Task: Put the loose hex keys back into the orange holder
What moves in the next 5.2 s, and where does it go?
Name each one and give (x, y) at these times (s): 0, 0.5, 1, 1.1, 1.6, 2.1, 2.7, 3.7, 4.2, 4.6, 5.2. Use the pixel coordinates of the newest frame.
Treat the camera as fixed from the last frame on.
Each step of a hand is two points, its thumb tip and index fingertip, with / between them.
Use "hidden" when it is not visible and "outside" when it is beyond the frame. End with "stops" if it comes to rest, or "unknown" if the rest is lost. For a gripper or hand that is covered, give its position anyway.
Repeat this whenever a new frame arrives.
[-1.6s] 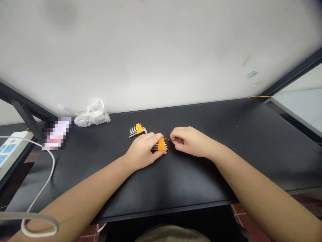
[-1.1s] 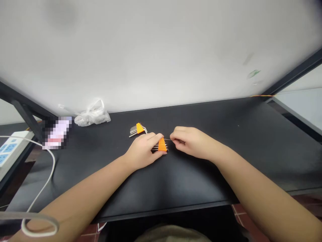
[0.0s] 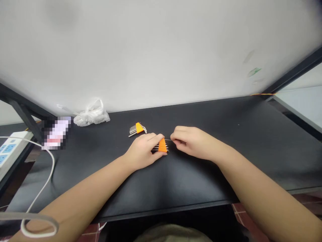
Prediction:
orange hex key holder: (163, 146) (163, 147) (163, 147) (163, 147) (164, 149) (163, 148) (169, 136) (182, 121) stops
orange hex key holder: (139, 128) (139, 128) (139, 128) (139, 128) (139, 128) (139, 128) (138, 126) (155, 136) (159, 138) (163, 141) (162, 138)
bunch of metal hex keys: (133, 130) (133, 130) (133, 130) (133, 130) (133, 130) (133, 130) (131, 131) (151, 139) (159, 140) (161, 141) (170, 134)
left hand: (166, 153)/(165, 141) (167, 154)/(164, 144) (167, 154)/(166, 143) (167, 154)/(165, 143) (169, 159)/(169, 144) (167, 157)/(168, 142) (159, 142)/(160, 131) (156, 142)/(157, 130) (159, 145)/(158, 130) (164, 148)/(164, 134) (163, 145)/(162, 134)
right hand: (178, 142)/(176, 145) (173, 143)/(167, 147) (171, 142)/(168, 144) (170, 142)/(168, 143) (167, 143)/(168, 148) (166, 140)/(165, 146) (169, 137)/(170, 139) (162, 145)/(158, 136) (164, 149)/(156, 131) (164, 129)/(161, 132) (170, 120)/(168, 122)

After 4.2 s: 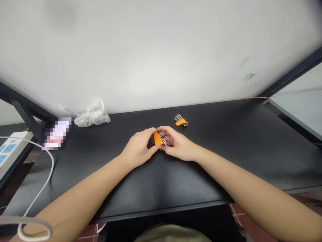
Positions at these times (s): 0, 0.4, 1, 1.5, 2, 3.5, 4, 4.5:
bunch of metal hex keys: (158, 141) (161, 142) (170, 135) (172, 147) (175, 150) (168, 138) stops
left hand: (159, 146)/(158, 131) (163, 149)/(163, 135) (162, 146)/(162, 135) (156, 142)/(153, 128) stops
right hand: (163, 150)/(156, 132) (163, 130)/(161, 133) (169, 122)/(167, 123) (167, 132)/(165, 134) (168, 136)/(164, 137) (179, 138)/(173, 136) (180, 139)/(178, 141) (176, 136)/(173, 139)

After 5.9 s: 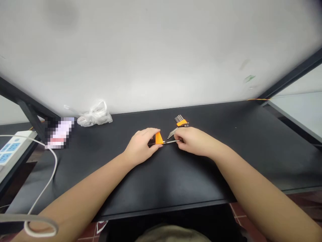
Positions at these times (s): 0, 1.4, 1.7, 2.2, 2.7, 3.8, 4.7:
right hand: (181, 143)/(182, 144) (175, 142)/(168, 144) (171, 147)/(165, 145) (180, 136)/(177, 137) (179, 141)/(179, 142) (174, 139)/(170, 140) (183, 142)/(183, 143)

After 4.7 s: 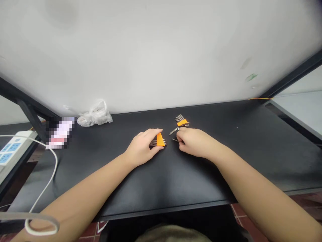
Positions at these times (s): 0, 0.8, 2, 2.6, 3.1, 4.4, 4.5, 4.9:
right hand: (183, 142)/(184, 143) (176, 141)/(173, 143) (173, 143)/(169, 145) (182, 134)/(177, 133) (181, 134)/(175, 133) (175, 142)/(174, 145) stops

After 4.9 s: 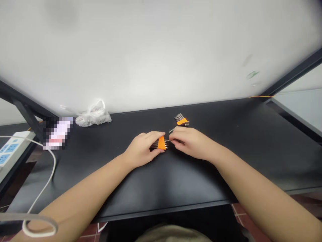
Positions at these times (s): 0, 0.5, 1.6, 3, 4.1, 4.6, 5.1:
right hand: (175, 142)/(174, 145) (174, 141)/(172, 145) (175, 140)/(172, 139) (180, 135)/(174, 132) (175, 142)/(176, 146) stops

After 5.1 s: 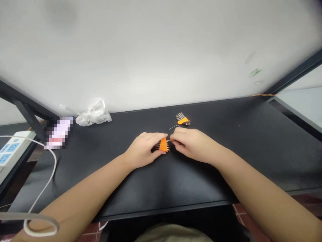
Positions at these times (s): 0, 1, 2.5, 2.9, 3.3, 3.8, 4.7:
thin metal hex key: (174, 127) (174, 127) (169, 139) (168, 139) (169, 139) (168, 140) hidden
right hand: (176, 143)/(176, 146) (174, 141)/(171, 144) (177, 141)/(178, 144) (176, 140)/(175, 145) (175, 141)/(175, 146) (175, 141)/(174, 145) (170, 142)/(169, 141)

